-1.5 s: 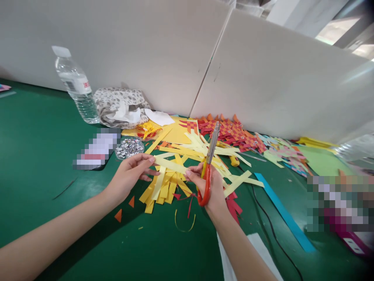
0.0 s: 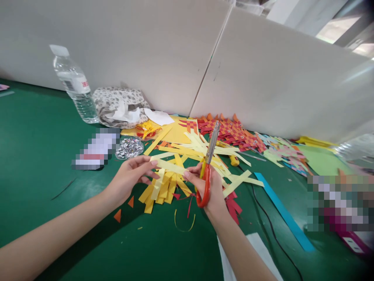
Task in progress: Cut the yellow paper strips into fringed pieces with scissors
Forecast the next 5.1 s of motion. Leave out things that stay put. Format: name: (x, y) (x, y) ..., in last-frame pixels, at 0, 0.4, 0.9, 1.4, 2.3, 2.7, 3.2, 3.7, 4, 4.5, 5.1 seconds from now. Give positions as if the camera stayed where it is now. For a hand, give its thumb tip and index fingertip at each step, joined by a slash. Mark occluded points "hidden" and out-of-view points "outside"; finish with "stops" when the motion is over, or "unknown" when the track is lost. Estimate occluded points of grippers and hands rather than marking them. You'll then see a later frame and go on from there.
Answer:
red and yellow handled scissors: (207, 165) (198, 170) (192, 172) (194, 170) (198, 171) (206, 168) (211, 166) (208, 166) (205, 167) stops
pale yellow paper strip: (169, 166) (159, 170) (162, 169) (164, 167) (175, 186) (179, 178) (181, 173) (178, 178) (177, 180) stops
left hand: (159, 162)/(156, 164) (168, 176)/(168, 182) (168, 178)/(162, 179) (165, 176)/(161, 169) (169, 198)/(170, 189) (171, 186)/(169, 186) (170, 180)/(164, 182) (173, 192)/(169, 198) (173, 200)/(170, 205) (172, 202)/(169, 196) (173, 196)/(167, 199)
right hand: (184, 172)/(196, 172) (175, 179)/(187, 177) (169, 187)/(183, 182) (172, 182)/(186, 179) (175, 182)/(189, 178) (181, 175)/(192, 174) (186, 171)/(199, 171) (183, 174)/(197, 172) (180, 177)/(194, 174) stops

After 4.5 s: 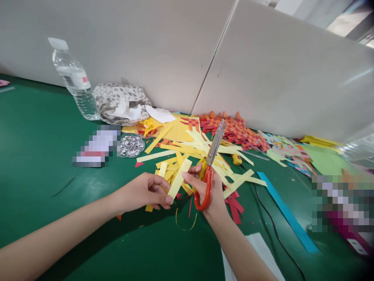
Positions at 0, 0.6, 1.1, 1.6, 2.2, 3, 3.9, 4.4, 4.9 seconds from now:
red and yellow handled scissors: (209, 165) (207, 166) (203, 168) (178, 182) (178, 182) (183, 179) (197, 169) (195, 170) (180, 178)
pale yellow paper strip: (179, 179) (178, 181) (170, 163) (140, 143) (141, 145) (154, 148) (169, 176) (167, 175) (162, 167)
left hand: (174, 200)/(170, 195) (174, 195)/(168, 197) (172, 180)/(167, 182) (157, 159)/(153, 160) (157, 160)/(154, 161) (162, 165)/(159, 165) (165, 169)/(163, 173) (169, 175)/(167, 176) (162, 164)/(160, 166)
right hand: (182, 176)/(198, 171) (182, 176)/(196, 172) (181, 173)/(191, 171) (168, 190)/(181, 182) (167, 191)/(181, 185) (169, 187)/(186, 187) (177, 181)/(190, 176) (173, 180)/(188, 177) (172, 184)/(185, 177)

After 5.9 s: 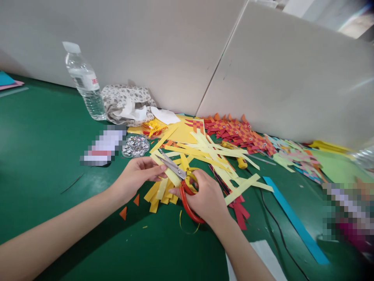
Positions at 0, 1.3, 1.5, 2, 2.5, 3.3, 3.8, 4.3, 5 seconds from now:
red and yellow handled scissors: (185, 180) (186, 179) (186, 178) (185, 178) (190, 175) (189, 177) (193, 174) (212, 166) (212, 166)
pale yellow paper strip: (167, 169) (167, 171) (167, 171) (168, 171) (167, 169) (171, 177) (171, 175) (178, 169) (180, 171)
right hand: (176, 187)/(194, 186) (176, 187)/(190, 181) (176, 186)/(191, 183) (176, 186)/(191, 186) (183, 180)/(193, 173) (175, 194)/(185, 185) (178, 188)/(187, 183) (192, 171)/(202, 169) (193, 173)/(203, 170)

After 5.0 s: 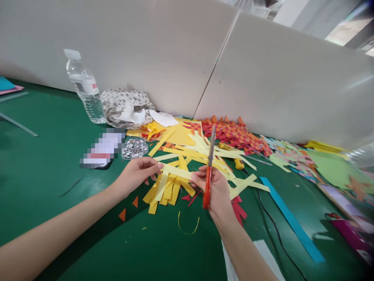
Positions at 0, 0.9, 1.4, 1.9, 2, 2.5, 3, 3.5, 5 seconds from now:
red and yellow handled scissors: (209, 166) (218, 159) (207, 157) (241, 157) (228, 160) (217, 165) (201, 173) (202, 174) (195, 176)
pale yellow paper strip: (177, 172) (174, 185) stops
golden yellow paper strip: hidden hidden hidden (235, 144) (218, 149) (190, 173) (175, 178) (175, 177) (177, 188)
left hand: (164, 165)/(160, 171) (160, 173)/(157, 169) (159, 172)/(159, 170) (174, 181)/(174, 174) (176, 180)/(175, 171) (174, 183)/(171, 181) (170, 175)/(163, 170) (168, 174)/(167, 166) (171, 174)/(169, 168)
right hand: (190, 174)/(201, 170) (217, 163)/(219, 163) (213, 160)/(214, 157) (214, 154)/(224, 158) (203, 160)/(212, 162) (195, 170)/(202, 170) (182, 184)/(194, 181) (182, 185)/(193, 182) (176, 190)/(191, 184)

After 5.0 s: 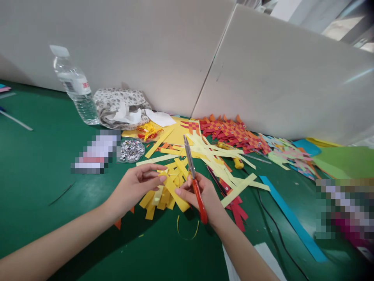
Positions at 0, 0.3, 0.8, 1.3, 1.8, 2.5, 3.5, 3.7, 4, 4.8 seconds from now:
red and yellow handled scissors: (193, 178) (194, 178) (194, 177) (199, 173) (208, 169) (214, 169) (220, 167) (207, 173) (205, 175) (181, 187)
golden yellow paper strip: (175, 192) (175, 192) (169, 183) (171, 177) (173, 173) (175, 172) (181, 171) (184, 175) (185, 181) (141, 149)
left hand: (168, 177)/(167, 171) (168, 177)/(167, 170) (162, 170)/(161, 165) (161, 168)/(158, 165) (160, 167)/(157, 165) (160, 168)/(158, 168) (169, 184)/(165, 186) (173, 188)/(169, 189) (177, 197)/(174, 199) (161, 169)/(157, 172)
right hand: (174, 194)/(189, 187) (174, 193)/(189, 186) (176, 196)/(189, 185) (179, 190)/(192, 180) (186, 179)/(199, 175) (192, 174)/(203, 173) (195, 171)/(207, 171) (183, 180)/(198, 179) (181, 187)/(196, 183) (172, 196)/(183, 186)

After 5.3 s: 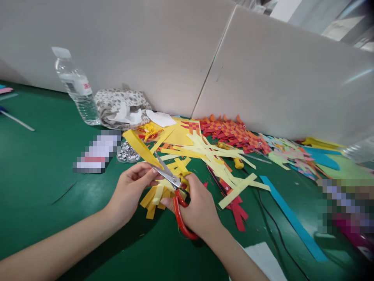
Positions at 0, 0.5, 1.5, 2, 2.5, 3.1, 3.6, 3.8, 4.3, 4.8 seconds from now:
red and yellow handled scissors: (178, 188) (179, 188) (178, 189) (178, 189) (178, 189) (178, 190) (178, 190) (178, 190) (179, 191) (186, 183)
golden yellow paper strip: (142, 150) (142, 150) (149, 153) (150, 155) (153, 158) (154, 163) (155, 165) (157, 167) (158, 169) (160, 164)
left hand: (162, 170)/(156, 173) (160, 170)/(156, 174) (161, 171)/(158, 174) (163, 172)/(159, 176) (166, 175)/(161, 179) (154, 161)/(151, 163) (158, 164)/(153, 169) (160, 167)/(156, 171) (162, 170)/(159, 176) (153, 162)/(158, 156)
right hand: (170, 198)/(182, 188) (169, 197)/(184, 192) (168, 197)/(185, 196) (168, 197)/(187, 199) (168, 198)/(187, 201) (167, 197)/(187, 200) (167, 197)/(187, 200) (167, 198)/(187, 199) (167, 199)/(186, 200) (175, 190)/(193, 196)

